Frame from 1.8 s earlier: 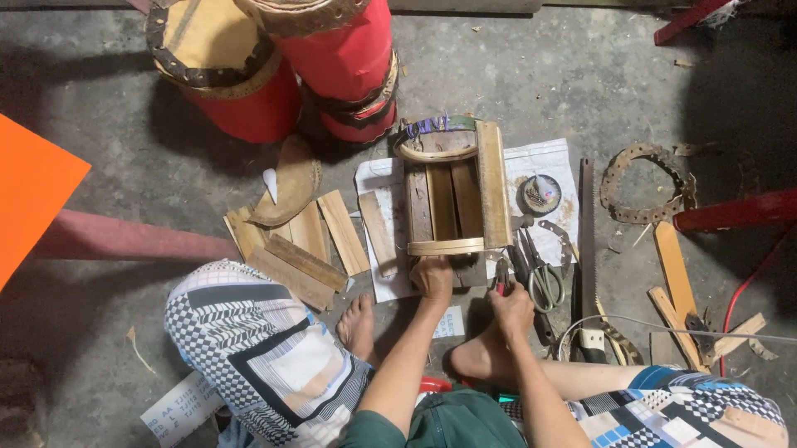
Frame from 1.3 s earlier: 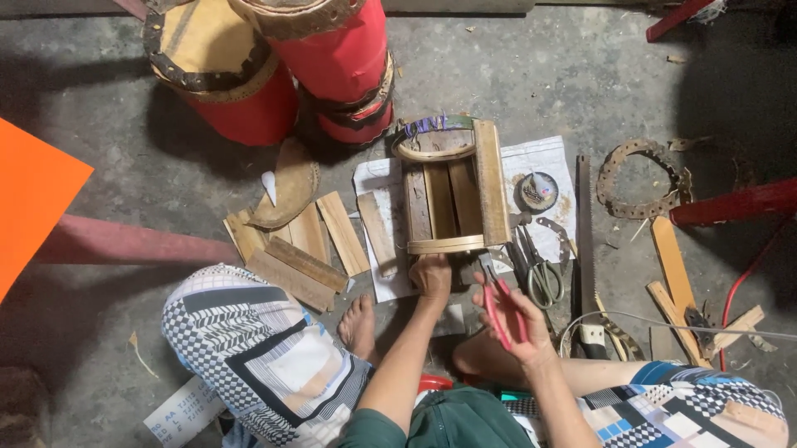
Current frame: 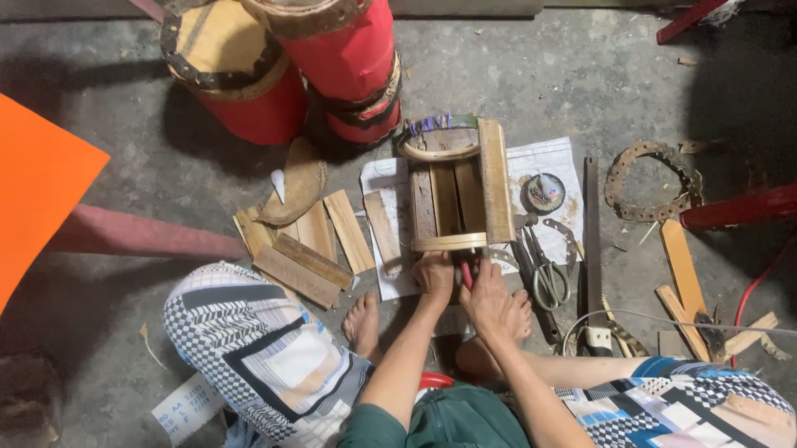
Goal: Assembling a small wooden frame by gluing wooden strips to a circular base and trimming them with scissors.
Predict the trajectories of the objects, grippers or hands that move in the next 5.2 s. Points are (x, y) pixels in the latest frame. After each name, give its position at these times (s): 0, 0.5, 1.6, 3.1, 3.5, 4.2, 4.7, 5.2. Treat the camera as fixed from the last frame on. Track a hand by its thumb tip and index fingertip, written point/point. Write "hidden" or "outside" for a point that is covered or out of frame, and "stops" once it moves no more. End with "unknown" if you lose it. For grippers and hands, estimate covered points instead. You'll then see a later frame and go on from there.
left hand: (445, 251)/(448, 259) (445, 251)/(447, 263) (444, 251)/(447, 252) (441, 257)/(443, 253) (438, 260)/(444, 250) (424, 248)/(425, 235) stops
right hand: (464, 285)/(478, 271) (468, 281)/(480, 263) (465, 287)/(475, 273) (459, 290)/(476, 273) (454, 283)/(477, 270) (448, 286)/(473, 276) (446, 284)/(473, 275) (450, 277)/(475, 268)

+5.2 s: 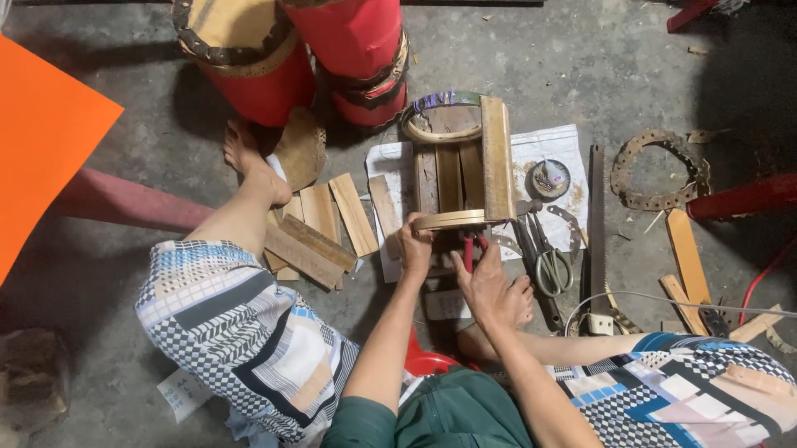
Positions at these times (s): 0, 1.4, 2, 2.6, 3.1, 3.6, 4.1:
red-handled pliers: (471, 253) (507, 268) (472, 263) (457, 255) (462, 252) (478, 235) (479, 234)
left hand: (425, 226)/(429, 220) (440, 225)/(440, 212) (435, 221)/(432, 216) (427, 225)/(408, 221) (431, 224)/(425, 206) (442, 227)/(442, 216) (446, 229)/(438, 226)
right hand: (450, 256)/(476, 249) (479, 280)/(506, 287) (456, 287)/(475, 279) (455, 273)/(471, 264) (459, 272)/(475, 259) (472, 260)/(489, 242) (476, 261)/(493, 240)

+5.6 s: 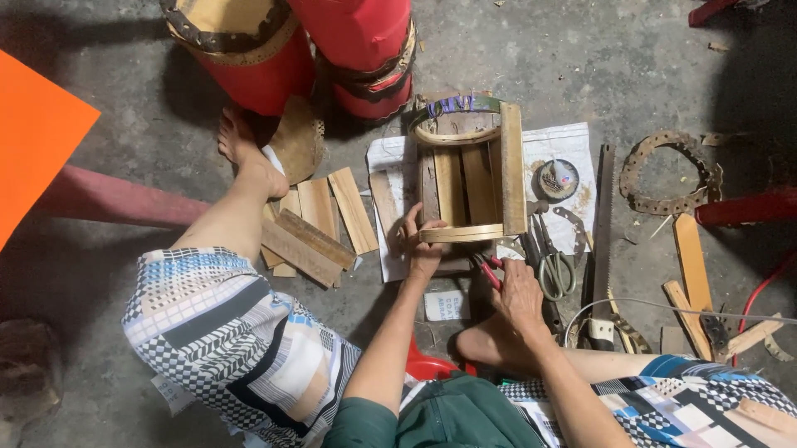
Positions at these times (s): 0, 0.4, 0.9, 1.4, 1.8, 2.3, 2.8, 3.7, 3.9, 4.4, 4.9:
right hand: (495, 288)/(504, 267) (490, 295)/(500, 282) (492, 294)/(500, 279) (508, 279)/(510, 252) (503, 271)/(506, 244) (496, 262)/(512, 239) (507, 260)/(510, 241) (508, 260)/(510, 257) (508, 262)/(510, 256) (507, 266)/(508, 257) (477, 287)/(497, 269)

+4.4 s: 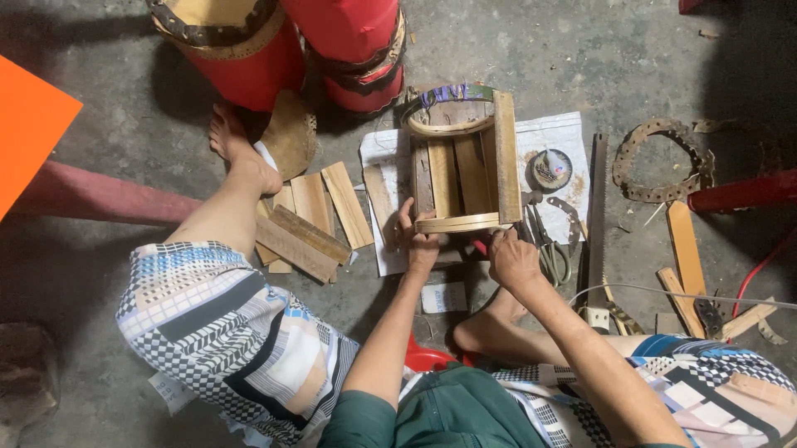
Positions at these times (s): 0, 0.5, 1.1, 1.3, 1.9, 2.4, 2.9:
red-handled pliers: (481, 246) (471, 257) (486, 255) (467, 254) (469, 252) (462, 254) (469, 254)
right hand: (502, 255)/(503, 245) (473, 277)/(493, 258) (476, 274)/(496, 263) (452, 258)/(478, 254) (451, 259)/(481, 241) (447, 261)/(469, 237) (451, 259)/(480, 237)

